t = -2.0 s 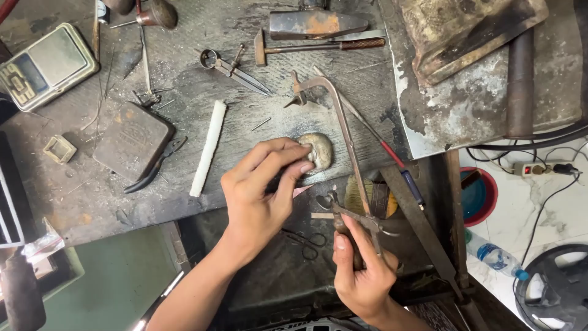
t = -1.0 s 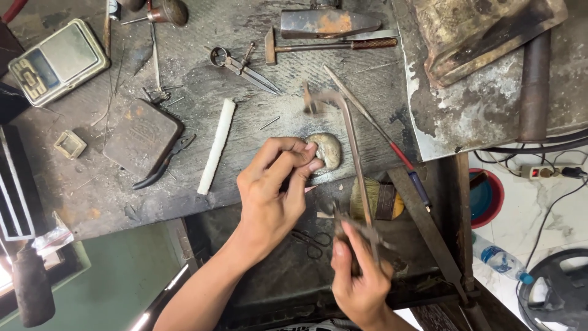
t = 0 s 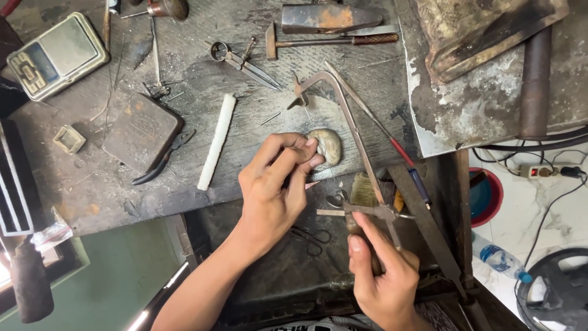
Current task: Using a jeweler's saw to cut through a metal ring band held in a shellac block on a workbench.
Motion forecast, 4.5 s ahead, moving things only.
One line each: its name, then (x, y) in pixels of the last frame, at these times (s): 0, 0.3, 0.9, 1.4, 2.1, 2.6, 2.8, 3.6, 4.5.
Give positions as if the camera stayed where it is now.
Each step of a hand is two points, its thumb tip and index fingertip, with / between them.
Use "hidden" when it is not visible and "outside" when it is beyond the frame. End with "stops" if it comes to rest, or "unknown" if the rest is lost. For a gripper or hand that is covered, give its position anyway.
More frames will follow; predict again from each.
jeweler's saw: (365, 158) (369, 173) (373, 191) (364, 167) (368, 190) (369, 184) (367, 188) (367, 189) (364, 202)
right hand: (355, 241)/(358, 215) (357, 251)/(359, 227) (356, 261)/(360, 238) (345, 243)/(349, 219) (350, 257)/(355, 238) (353, 257)/(357, 234) (350, 260)/(355, 240) (351, 256)/(357, 235) (343, 266)/(350, 245)

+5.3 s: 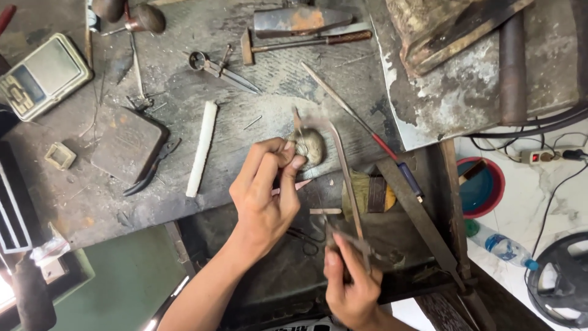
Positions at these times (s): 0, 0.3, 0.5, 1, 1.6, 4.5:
jeweler's saw: (352, 198) (351, 192) (350, 198) (423, 175) (416, 160) (428, 152)
silver ring band: (300, 150) (299, 149) (300, 149) (299, 148) (268, 165) (264, 168)
left hand: (292, 153)/(287, 170) (292, 153)/(288, 169) (291, 153)/(288, 170) (292, 154)/(288, 160) (258, 173)/(263, 157) outside
right hand: (332, 257)/(337, 236) (329, 252)/(334, 231) (327, 258)/(333, 237) (364, 239)/(373, 221) (362, 224)/(373, 206) (353, 218)/(369, 203)

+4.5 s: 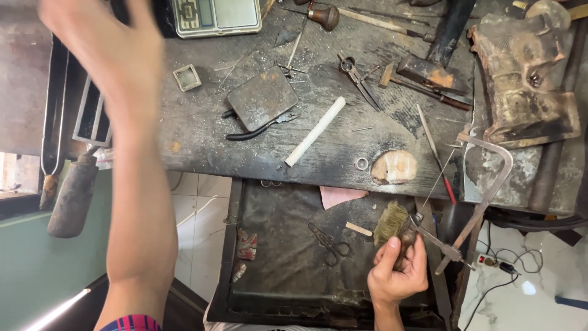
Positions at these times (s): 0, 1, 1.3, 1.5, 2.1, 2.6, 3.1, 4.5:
jeweler's saw: (483, 204) (460, 229) (390, 220) (388, 218) (434, 221) (455, 224) (449, 220) (468, 217)
silver ring band: (362, 164) (362, 164) (362, 164) (369, 164) (391, 164) (408, 154) stops
white wax candle stick: (315, 131) (326, 144) (357, 222) (342, 195) (295, 130) stops
left hand: outside (327, 158)/(322, 148) (360, 228)/(358, 230) (346, 203)/(349, 199) (389, 168)/(398, 156) (405, 164)/(409, 125) stops
right hand: (396, 238)/(412, 231) (388, 257)/(403, 241) (364, 264)/(374, 247) (363, 262)/(374, 246) (383, 257)/(398, 244) (392, 257)/(407, 244) (389, 256)/(405, 248) (401, 257)/(420, 243)

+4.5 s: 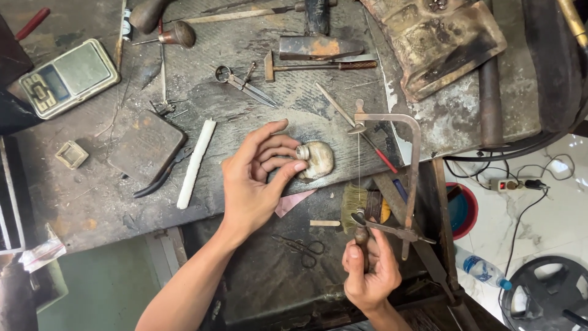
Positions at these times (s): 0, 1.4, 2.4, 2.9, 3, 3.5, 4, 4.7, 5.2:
jeweler's saw: (413, 182) (360, 158) (351, 151) (360, 185) (357, 169) (364, 183) (372, 192) (376, 189) (370, 169)
silver ring band: (302, 153) (314, 158) (316, 153) (317, 151) (317, 151) (317, 153) stops
left hand: (304, 164)/(285, 123) (311, 165)/(313, 157) (311, 161)/(312, 157) (310, 158)/(311, 157) (310, 159)/(311, 158) stops
right hand: (356, 247)/(371, 226) (344, 232)/(345, 213) (337, 222)/(339, 203) (345, 247)/(347, 233) (341, 235)/(342, 217) (354, 258)/(355, 239) (363, 264)/(363, 244) (364, 258)/(363, 243) (357, 244)/(357, 223)

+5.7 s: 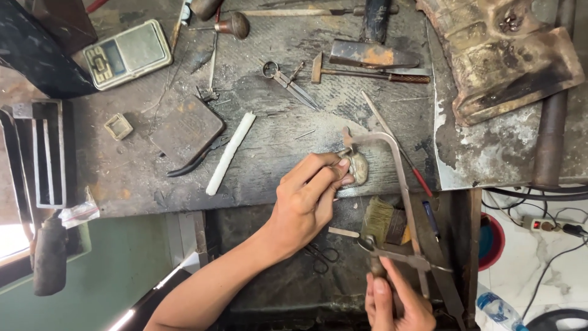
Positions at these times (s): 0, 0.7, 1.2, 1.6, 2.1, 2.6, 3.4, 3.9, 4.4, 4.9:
jeweler's saw: (407, 204) (408, 205) (403, 193) (399, 193) (398, 199) (397, 199) (398, 206) (395, 196) (397, 209) (396, 205)
right hand: (379, 277)/(382, 259) (377, 281)/(381, 259) (374, 270)/(380, 248) (373, 268)/(376, 244) (375, 276)/(380, 253) (374, 276)/(377, 252) (374, 278)/(377, 258) (370, 274)/(374, 251) (371, 283)/(378, 262) (369, 282)/(374, 258)

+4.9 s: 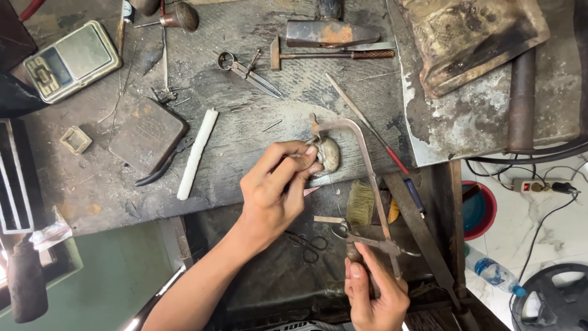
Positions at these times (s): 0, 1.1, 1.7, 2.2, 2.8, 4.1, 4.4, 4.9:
jeweler's saw: (375, 188) (374, 187) (374, 187) (372, 181) (374, 192) (367, 178) (368, 174) (372, 191)
right hand: (355, 269)/(358, 245) (352, 263)/(355, 241) (349, 264)/(354, 241) (348, 261)/(353, 238) (348, 266)/(353, 246) (343, 257)/(348, 233) (345, 252)/(348, 230) (347, 267)/(353, 245)

